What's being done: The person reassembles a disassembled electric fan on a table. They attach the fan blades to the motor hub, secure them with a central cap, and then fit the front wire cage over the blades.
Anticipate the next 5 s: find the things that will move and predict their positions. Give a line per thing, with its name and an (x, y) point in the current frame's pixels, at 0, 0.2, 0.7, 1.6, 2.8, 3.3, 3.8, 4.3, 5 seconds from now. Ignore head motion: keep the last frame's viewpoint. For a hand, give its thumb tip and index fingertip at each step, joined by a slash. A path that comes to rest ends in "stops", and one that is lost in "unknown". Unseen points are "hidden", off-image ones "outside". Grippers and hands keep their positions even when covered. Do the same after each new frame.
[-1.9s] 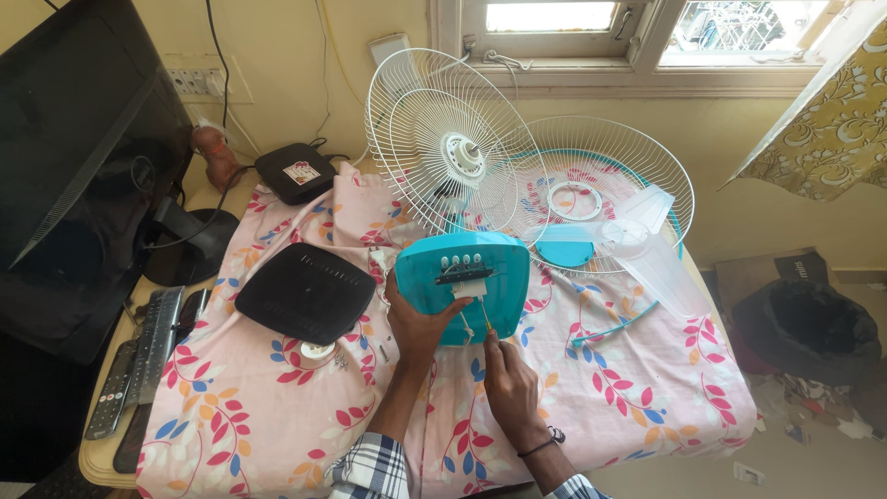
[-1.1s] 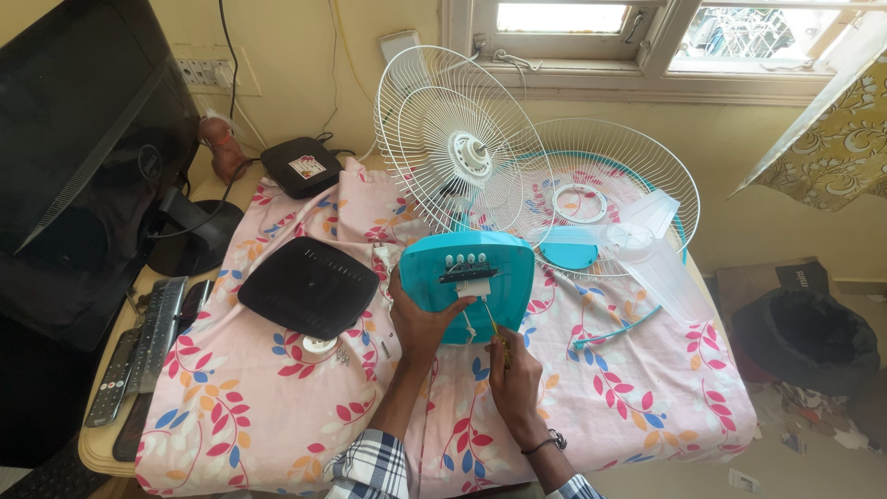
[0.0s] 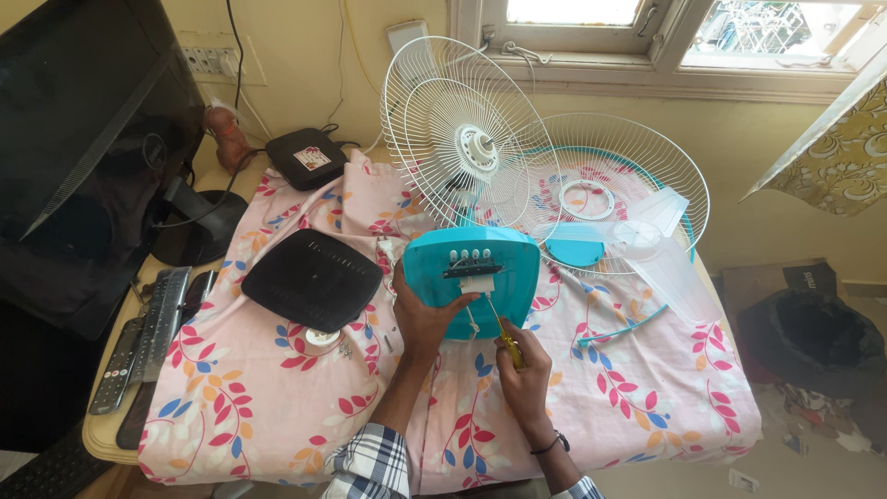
right hand: (503, 347)/(502, 318) (499, 339)/(496, 317) (501, 335)/(504, 335) (507, 338)/(496, 329) (499, 344)/(498, 319) (498, 333)/(488, 322) (495, 333)/(501, 312) (505, 333)/(490, 325) (506, 334)/(486, 327)

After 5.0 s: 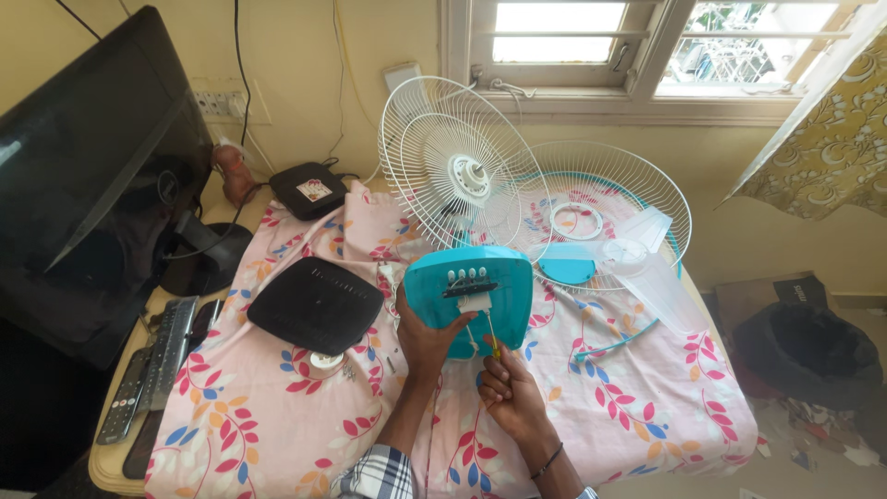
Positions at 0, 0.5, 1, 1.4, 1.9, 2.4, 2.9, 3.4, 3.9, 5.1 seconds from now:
left hand: (475, 315)/(406, 280) (471, 314)/(404, 279) (464, 311)/(427, 286) (466, 311)/(433, 288) (473, 315)/(439, 297) (472, 317)/(436, 296) (471, 315)/(433, 299) stops
right hand: (508, 349)/(488, 342) (505, 344)/(487, 337) (497, 347)/(488, 326) (505, 343)/(490, 335) (507, 345)/(496, 335) (497, 349)/(502, 326) (502, 357)/(502, 347) (499, 356)/(498, 349) (510, 358)/(512, 338) (509, 354)/(505, 337)

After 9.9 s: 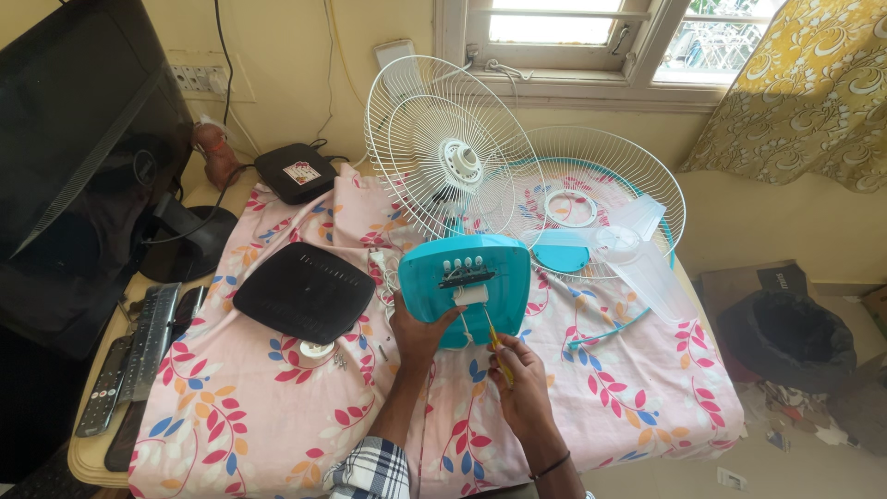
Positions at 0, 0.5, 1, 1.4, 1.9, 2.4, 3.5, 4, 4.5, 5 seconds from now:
yellow-handled screwdriver: (496, 344) (499, 341) (501, 342) (500, 343) (503, 341) (499, 338) (530, 325) hidden hidden hidden
right hand: (501, 347)/(495, 336) (495, 344)/(494, 328) (500, 341)/(503, 331) (492, 343)/(498, 328) (498, 341)/(502, 328) (497, 349)/(492, 329) (530, 325)/(537, 317) (478, 314)/(486, 308) (483, 314)/(487, 314) (485, 322)/(488, 320)

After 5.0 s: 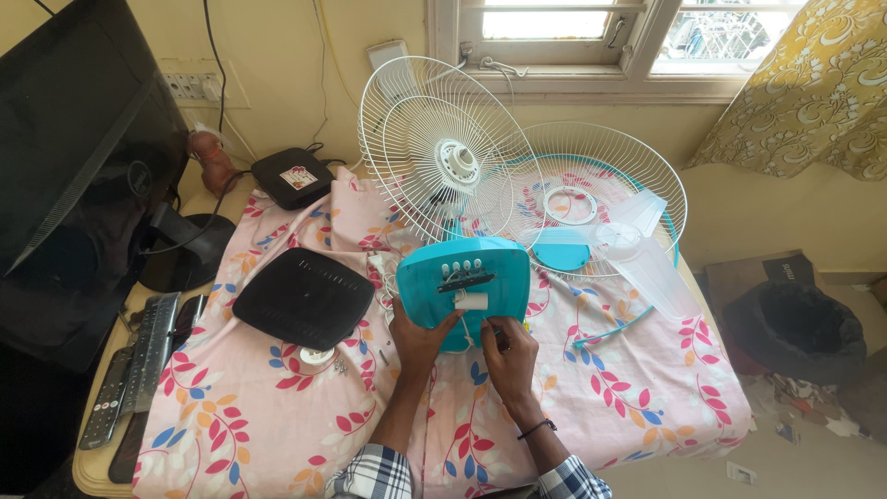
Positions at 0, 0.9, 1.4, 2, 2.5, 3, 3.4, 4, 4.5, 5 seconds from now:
left hand: (462, 312)/(420, 289) (457, 319)/(413, 303) (470, 328)/(470, 324) (396, 351)/(390, 347) (337, 367)/(335, 360) (336, 370)/(336, 360) (341, 370)/(338, 363) (433, 331)/(431, 314) (453, 295)/(451, 273) (449, 299)/(449, 284)
right hand: (484, 324)/(487, 322) (479, 326)/(482, 322) (479, 330)/(478, 322) (457, 343)/(452, 332) (441, 346)/(436, 339) (441, 358)/(436, 348) (451, 352)/(446, 342) (490, 328)/(493, 315) stops

